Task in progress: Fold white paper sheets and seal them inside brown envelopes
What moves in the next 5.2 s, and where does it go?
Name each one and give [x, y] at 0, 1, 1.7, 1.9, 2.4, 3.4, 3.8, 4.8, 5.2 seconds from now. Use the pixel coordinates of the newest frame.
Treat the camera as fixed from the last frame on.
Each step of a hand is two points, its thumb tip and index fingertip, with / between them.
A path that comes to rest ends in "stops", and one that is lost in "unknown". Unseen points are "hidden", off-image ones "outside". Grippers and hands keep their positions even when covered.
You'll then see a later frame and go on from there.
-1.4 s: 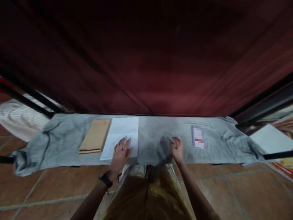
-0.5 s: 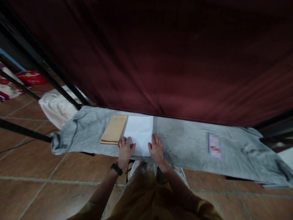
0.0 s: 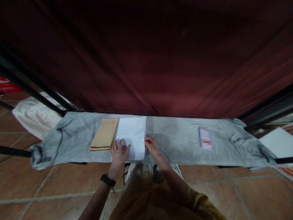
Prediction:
white paper sheet: [131, 136] [163, 124] [170, 139] [170, 144] [169, 138] [165, 139] [167, 139] [167, 137] [165, 135]
left hand: [127, 147]/[122, 141] [155, 119]/[153, 116] [156, 146]/[162, 146] [153, 153]/[160, 152] [152, 148]/[160, 143] [145, 143]/[143, 137] [164, 148]/[165, 140] [156, 144]/[157, 143] [156, 140]/[154, 142]
right hand: [145, 141]/[143, 141] [185, 129]/[182, 125] [184, 148]/[179, 143] [183, 159]/[176, 150] [183, 152]/[177, 144] [179, 159]/[174, 150] [178, 160]/[174, 152] [180, 149]/[178, 151] [179, 139]/[177, 142]

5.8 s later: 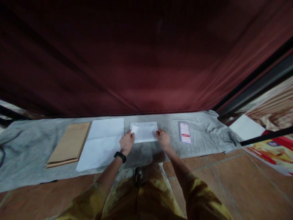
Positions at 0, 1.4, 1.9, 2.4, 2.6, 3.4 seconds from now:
left hand: [133, 134]/[130, 135] [133, 131]/[130, 129] [146, 139]/[145, 131] [144, 139]/[145, 132] [144, 140]/[144, 133] [143, 142]/[144, 134]
right hand: [158, 132]/[158, 133] [156, 128]/[159, 128] [158, 128]/[160, 127] [147, 134]/[146, 128] [147, 134]/[147, 128] [150, 135]/[150, 128]

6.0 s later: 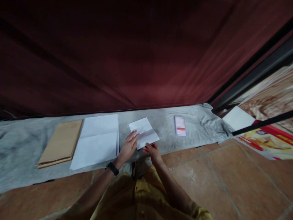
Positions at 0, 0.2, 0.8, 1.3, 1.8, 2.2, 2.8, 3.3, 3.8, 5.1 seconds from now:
white paper sheet: [144, 133] [143, 134] [142, 137] [141, 139] [141, 137] [141, 135] [141, 134] [142, 140] [141, 140] [142, 132]
left hand: [136, 141]/[140, 135] [138, 153]/[141, 143] [130, 151]/[143, 146] [126, 152]/[139, 146] [128, 147]/[135, 143] [132, 144]/[135, 143] [128, 144]/[134, 140] [129, 149]/[137, 143] [130, 149]/[137, 143] [131, 137]/[132, 133]
right hand: [146, 144]/[148, 145] [145, 145]/[147, 146] [154, 147]/[152, 149] [153, 145]/[147, 142] [154, 147]/[148, 142] [152, 144]/[148, 142] [152, 141]/[149, 141] [153, 142]/[149, 141] [153, 143]/[149, 141] [152, 136]/[151, 132]

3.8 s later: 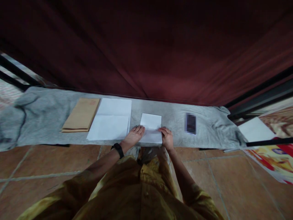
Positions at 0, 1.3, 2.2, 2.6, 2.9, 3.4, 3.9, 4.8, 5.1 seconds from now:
white paper sheet: [150, 128] [151, 121] [152, 124] [152, 122] [152, 121] stops
left hand: [139, 134]/[146, 130] [141, 124]/[142, 120] [141, 128]/[143, 127] [142, 131]/[143, 131] [142, 124]/[141, 127] [143, 122]/[141, 123] [143, 120]/[141, 122] [149, 125]/[149, 120] [153, 130]/[152, 122]
right hand: [161, 133]/[157, 131] [161, 127]/[161, 123] [162, 130]/[160, 129] [159, 133]/[157, 132] [161, 126]/[161, 127] [162, 123]/[162, 125] [161, 121]/[163, 122] [160, 121]/[163, 120] [161, 120]/[164, 119]

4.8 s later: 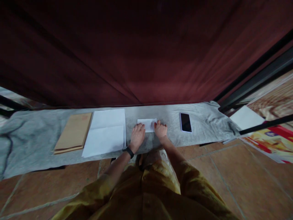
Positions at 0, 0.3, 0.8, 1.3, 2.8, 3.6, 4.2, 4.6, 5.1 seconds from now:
white paper sheet: [147, 125] [147, 125] [148, 125] [147, 125] [147, 125] [149, 122] [147, 132] stops
left hand: [144, 130]/[144, 126] [150, 135]/[148, 127] [146, 137]/[148, 127] [144, 133]/[141, 125] [141, 135]/[145, 130] [141, 129]/[136, 123] [141, 134]/[141, 131] [139, 133]/[140, 126] [146, 138]/[146, 130]
right hand: [156, 124]/[158, 123] [156, 124]/[159, 122] [142, 128]/[142, 123] [149, 129]/[152, 122] [150, 129]/[152, 122] [153, 128]/[149, 126] [156, 135]/[156, 127] [148, 136]/[147, 129] [150, 134]/[149, 128]

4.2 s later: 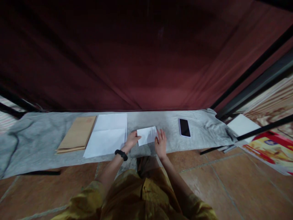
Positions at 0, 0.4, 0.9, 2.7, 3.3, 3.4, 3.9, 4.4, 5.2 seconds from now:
white paper sheet: [147, 136] [147, 135] [147, 135] [148, 135] [149, 127] [149, 129] [149, 133] stops
left hand: [142, 137]/[142, 134] [140, 136]/[141, 129] [146, 141]/[147, 134] [142, 138]/[141, 133] [143, 133]/[142, 133] [144, 135]/[143, 134] [142, 137]/[140, 132] [152, 143]/[153, 135] [100, 136]/[93, 131]
right hand: [156, 138]/[157, 131] [148, 140]/[148, 133] [150, 137]/[149, 132] [150, 144]/[148, 138] [153, 132]/[150, 133] [152, 132]/[150, 134] [158, 134]/[159, 135] [157, 136]/[158, 136] [157, 137]/[159, 137]

